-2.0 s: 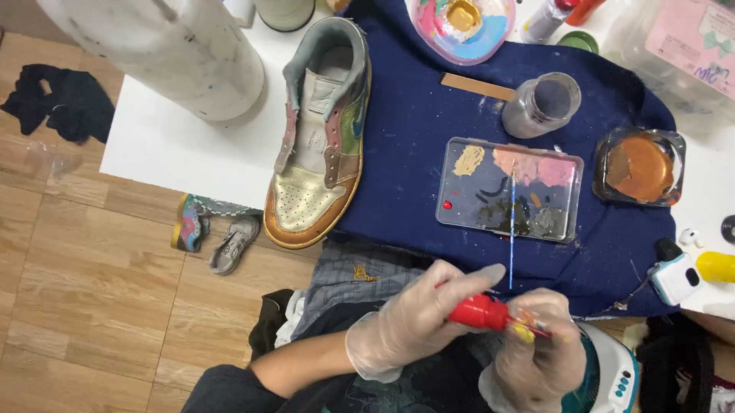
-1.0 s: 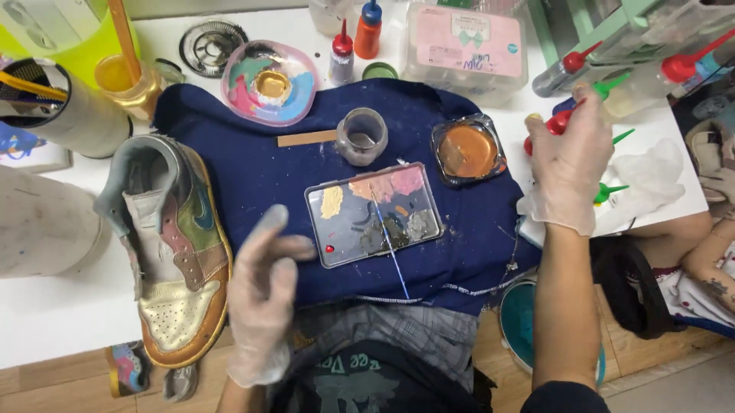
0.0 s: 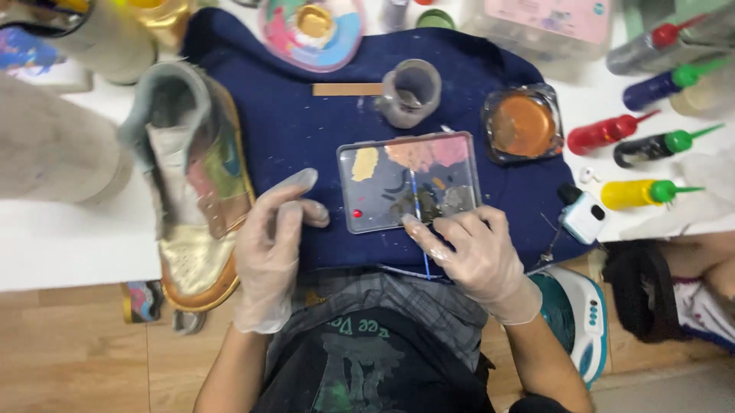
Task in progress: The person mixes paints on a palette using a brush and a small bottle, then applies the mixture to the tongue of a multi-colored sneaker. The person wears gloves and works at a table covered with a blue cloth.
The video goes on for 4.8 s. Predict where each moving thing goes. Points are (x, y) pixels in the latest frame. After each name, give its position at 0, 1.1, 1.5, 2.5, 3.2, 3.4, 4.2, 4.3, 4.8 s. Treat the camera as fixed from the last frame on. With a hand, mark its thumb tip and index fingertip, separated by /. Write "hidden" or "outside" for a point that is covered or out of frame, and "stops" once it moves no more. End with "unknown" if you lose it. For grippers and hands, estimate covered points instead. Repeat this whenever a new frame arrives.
thin blue paintbrush: (418, 216) (460, 213) (556, 164) (428, 70) (420, 74) (417, 64) (428, 76) (419, 66) (426, 82)
right hand: (427, 234)/(407, 226) (480, 205)/(474, 208) (558, 160)/(580, 155) (428, 45)/(435, 41) (413, 42)/(415, 59) (410, 42)/(413, 43) (419, 44)/(426, 64) (417, 47)/(423, 56) (418, 53)/(424, 71)

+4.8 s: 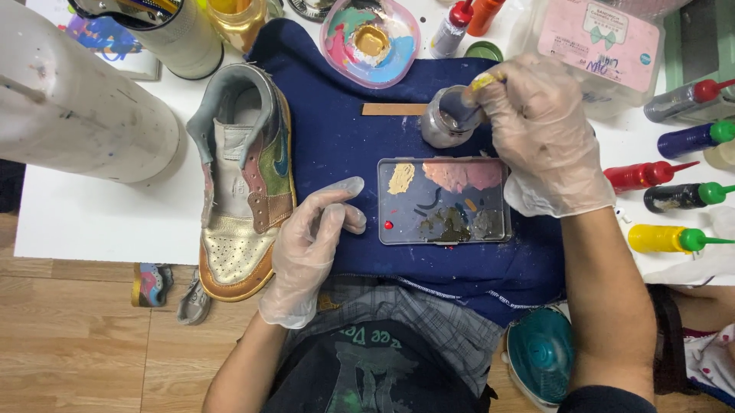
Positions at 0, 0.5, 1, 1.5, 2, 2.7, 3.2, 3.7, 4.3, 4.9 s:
thin blue paintbrush: (477, 109) (471, 101) (548, 97) (546, 101) (501, 212) (473, 199) (416, 178) (416, 166) (407, 175) (442, 188)
left hand: (338, 206)/(355, 191) (339, 205)/(356, 189) (338, 207)/(354, 194) (340, 209)/(356, 195) (339, 208)/(354, 199) (341, 207)/(357, 196) (347, 227)/(352, 251) (345, 239)/(346, 264) (337, 250)/(345, 261) (339, 247)/(365, 252)
right hand: (476, 82)/(476, 99) (472, 87)/(470, 91) (632, 63)/(603, 79) (619, 74)/(585, 84) (566, 205)/(535, 199) (502, 204)/(496, 198) (409, 175)/(413, 175) (407, 145)/(427, 164) (407, 176)/(409, 172) (443, 186)/(440, 176)

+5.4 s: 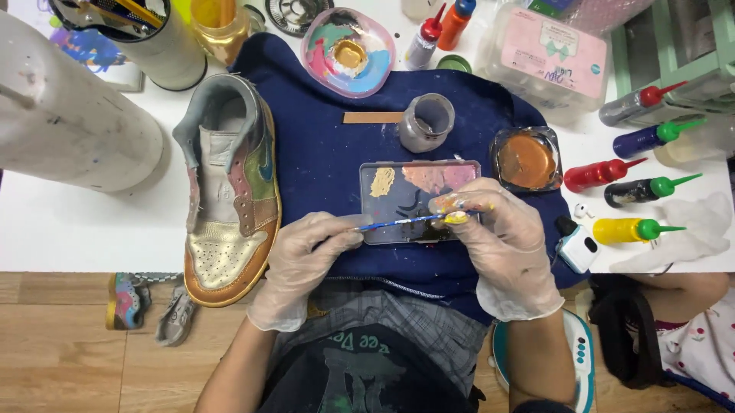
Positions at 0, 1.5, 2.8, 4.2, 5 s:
thin blue paintbrush: (423, 219) (465, 216) (447, 219) stops
left hand: (361, 237)/(360, 224) (331, 211)/(339, 190) stops
right hand: (437, 216)/(447, 211) (499, 216)/(495, 221) (474, 217)/(469, 222) stops

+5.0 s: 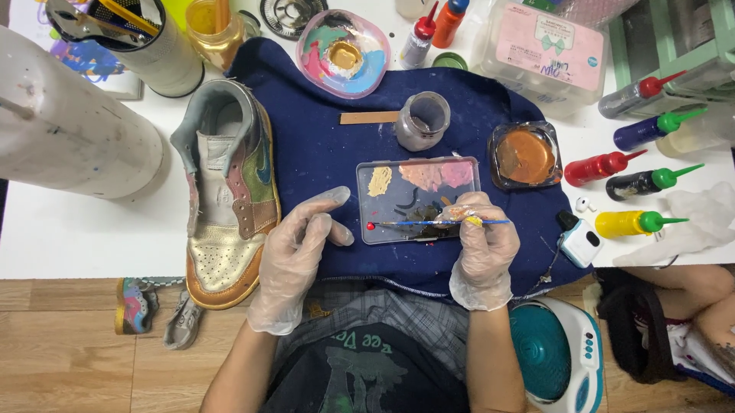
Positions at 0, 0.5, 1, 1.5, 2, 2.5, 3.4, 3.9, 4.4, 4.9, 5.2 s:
right hand: (469, 216)/(464, 225) (461, 221)/(460, 225) (461, 218)/(458, 223) (461, 217)/(457, 223) (462, 219)/(462, 224) (456, 216)/(457, 223) (457, 221)/(452, 225) (456, 221)/(451, 225) (453, 220)/(451, 224) stops

